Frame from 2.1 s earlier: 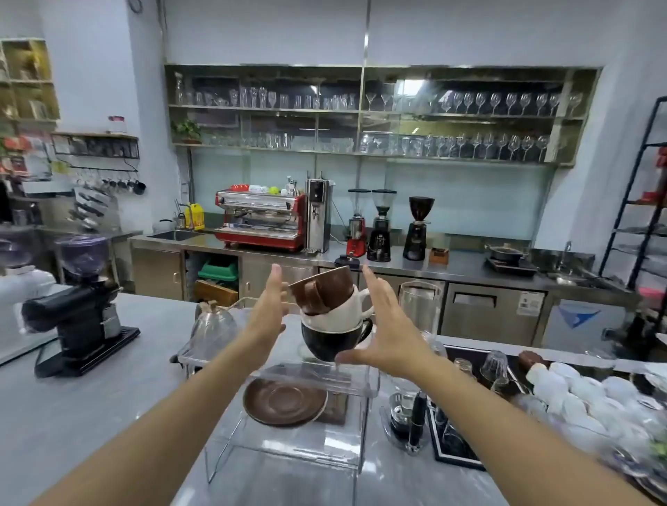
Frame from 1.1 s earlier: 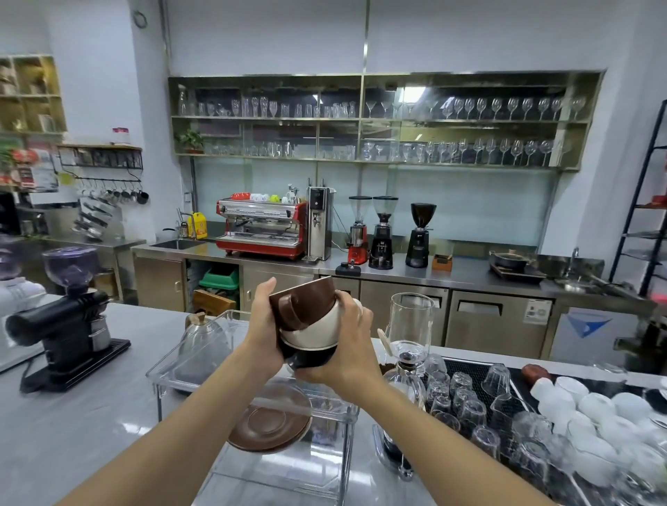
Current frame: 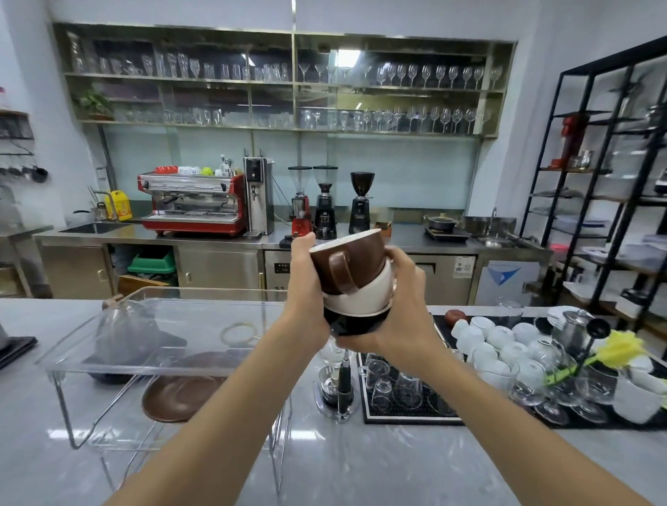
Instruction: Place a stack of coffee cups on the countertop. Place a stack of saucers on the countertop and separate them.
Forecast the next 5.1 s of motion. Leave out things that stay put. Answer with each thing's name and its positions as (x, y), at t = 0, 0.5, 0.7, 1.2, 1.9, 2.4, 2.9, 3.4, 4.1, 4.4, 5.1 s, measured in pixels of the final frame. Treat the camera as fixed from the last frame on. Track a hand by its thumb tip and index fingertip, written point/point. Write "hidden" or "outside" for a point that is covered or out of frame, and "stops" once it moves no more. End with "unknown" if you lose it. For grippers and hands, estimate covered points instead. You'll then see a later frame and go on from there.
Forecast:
brown coffee cup: (348, 261) (358, 364) (353, 392) (345, 440) (342, 449) (337, 447) stops
white coffee cup: (361, 297) (369, 401) (364, 429) (356, 476) (354, 484) (350, 483) stops
black coffee cup: (355, 321) (362, 426) (357, 455) (349, 500) outside (348, 505) stops
left hand: (314, 232)/(358, 253) (329, 339)/(365, 352) (330, 370)/(355, 379) (321, 423)/(342, 429) (319, 434)/(339, 436) (312, 436)/(340, 436) (305, 449)/(328, 446) (270, 505)/(295, 495) outside/(138, 488) (82, 449)/(125, 423) (143, 361)/(172, 356)
right hand: (337, 343)/(381, 252) (342, 450)/(383, 354) (337, 479)/(378, 383) outside/(365, 432) (328, 505)/(366, 429) outside/(363, 424) outside/(371, 425) outside outside/(203, 475) (172, 459)/(197, 404) (208, 377)/(229, 354)

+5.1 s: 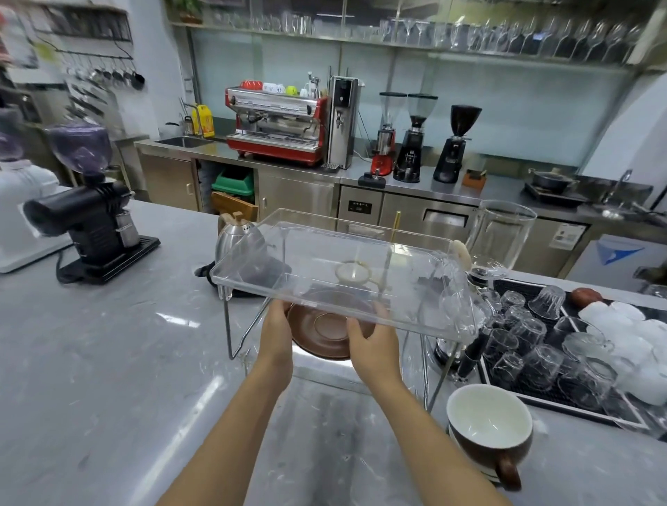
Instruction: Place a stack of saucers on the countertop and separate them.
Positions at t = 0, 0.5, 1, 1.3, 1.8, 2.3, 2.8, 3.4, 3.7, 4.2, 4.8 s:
brown saucer: (330, 324) (331, 319) (332, 319) (326, 335) (314, 396) outside outside outside outside outside outside
black saucer: hidden (331, 352) (332, 358) (327, 377) (315, 467) hidden hidden hidden hidden outside outside
left hand: (292, 289)/(319, 289) (282, 281)/(314, 282) (277, 282)/(299, 274) (252, 298)/(297, 295) (214, 366)/(275, 359) (230, 480)/(301, 466) outside outside (529, 501)/outside (554, 494)/outside (551, 481)/(580, 487)
right hand: (350, 316)/(366, 296) (357, 302)/(368, 296) (359, 303)/(362, 290) (355, 321)/(359, 304) (345, 388)/(367, 353) outside/(407, 467) outside outside outside outside outside/(655, 498)

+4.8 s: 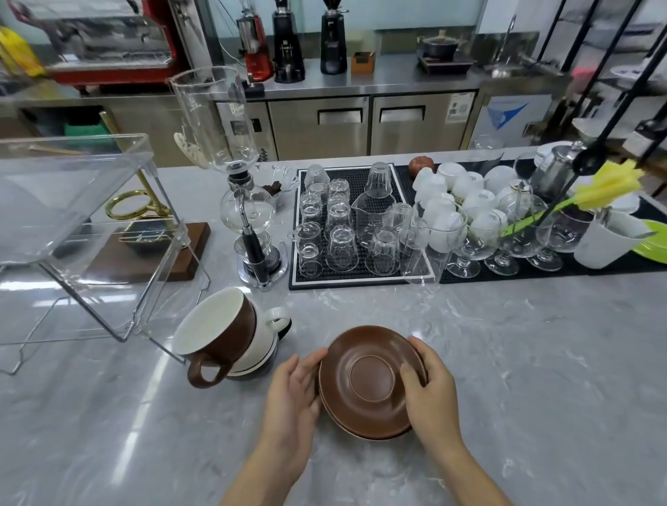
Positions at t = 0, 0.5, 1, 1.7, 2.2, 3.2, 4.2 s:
brown saucer: (372, 380) (372, 376) (371, 358) (373, 339) (373, 340) (372, 341) (373, 348)
black saucer: (371, 437) (372, 433) (371, 411) (372, 388) (373, 389) (360, 361) (360, 361)
white saucer: (370, 439) (369, 437) (369, 415) (371, 390) stops
left hand: (299, 357)/(333, 352) (326, 382)/(329, 354) (328, 363)/(328, 336) (328, 345)/(330, 320) (329, 344)/(329, 321) (334, 342)/(314, 370) (329, 346)/(312, 380)
right hand: (406, 366)/(407, 337) (412, 360)/(407, 333) (410, 343)/(406, 318) (410, 326)/(406, 302) (410, 326)/(406, 303) (413, 325)/(431, 348) (422, 335)/(440, 365)

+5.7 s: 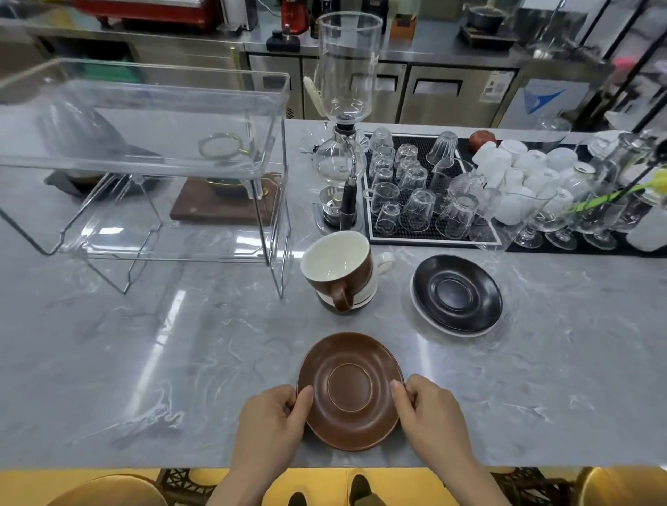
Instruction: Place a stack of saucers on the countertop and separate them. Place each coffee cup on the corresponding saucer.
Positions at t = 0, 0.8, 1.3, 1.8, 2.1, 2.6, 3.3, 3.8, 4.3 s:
brown coffee cup: (338, 264) (338, 264) (338, 264) (338, 264) (338, 264) (337, 263) (338, 260) (344, 273) (348, 317)
left hand: (311, 387)/(288, 425) (312, 386)/(280, 418) (315, 385)/(283, 421) (290, 327)/(294, 332) (292, 291)/(300, 279) (297, 267)/(317, 255) (290, 266)/(309, 250) (266, 275)/(307, 262) (269, 301)/(318, 298)
right hand: (393, 381)/(412, 411) (387, 378)/(412, 405) (382, 380)/(412, 404) (367, 346)/(379, 358) (347, 316)/(349, 297) (332, 304)/(327, 305) (336, 308)/(346, 328) (366, 317)/(353, 331) (396, 348)/(393, 379)

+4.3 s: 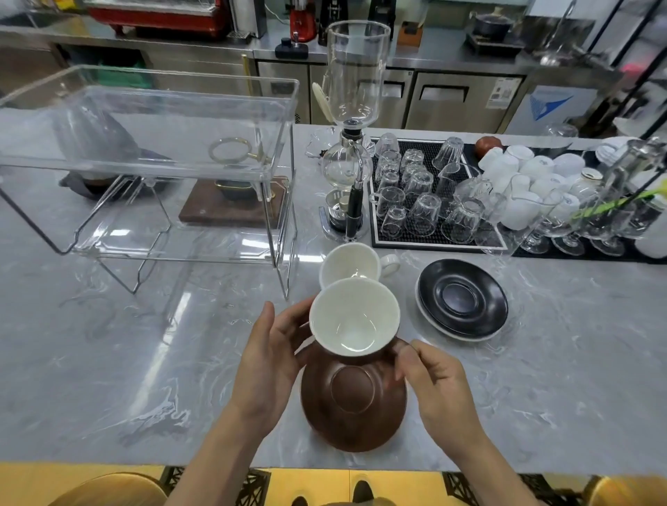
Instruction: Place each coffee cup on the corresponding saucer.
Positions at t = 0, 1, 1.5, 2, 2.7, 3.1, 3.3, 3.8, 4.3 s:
brown coffee cup: (354, 319) (356, 373) (357, 382) stops
left hand: (276, 301)/(324, 300) (316, 367)/(326, 361) (318, 377)/(325, 374) (319, 376)/(325, 377) (319, 376)/(320, 366) (318, 336)/(317, 333) (321, 330)/(321, 325) (399, 308)/(400, 302) (427, 299)/(435, 307)
right hand: (402, 350)/(398, 382) (398, 366)/(401, 408) (397, 372)/(400, 411) (399, 373)/(407, 410) (402, 373)/(405, 381) (422, 340)/(422, 347) (421, 333)/(422, 340) (465, 319)/(465, 325) (501, 306)/(505, 311)

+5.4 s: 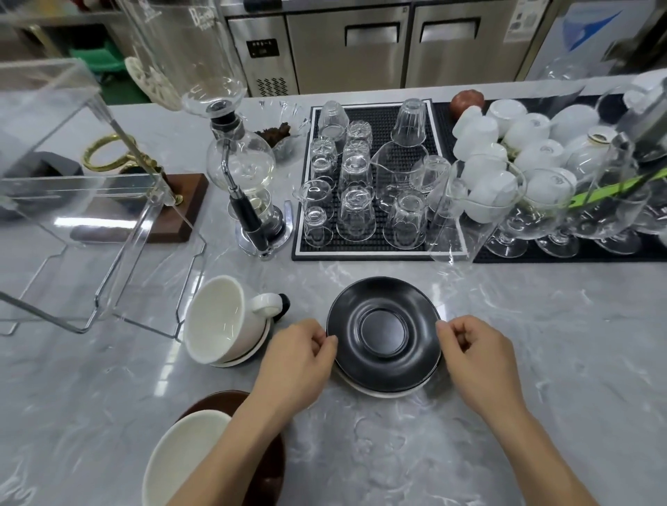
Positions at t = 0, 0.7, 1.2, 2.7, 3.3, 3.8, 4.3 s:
black saucer: (384, 333) (400, 397) (411, 440) (400, 448) (410, 445) stops
left hand: (333, 331)/(323, 352) (332, 412)/(318, 437) (343, 466)/(329, 499) outside (217, 427)/(185, 481) (216, 373)/(173, 350) (244, 366)/(209, 308)
right hand: (439, 323)/(441, 344) (466, 404)/(468, 434) (482, 463)/(484, 497) (455, 469)/outside (339, 392)/(365, 420) (291, 340)/(295, 342) (264, 311)/(262, 300)

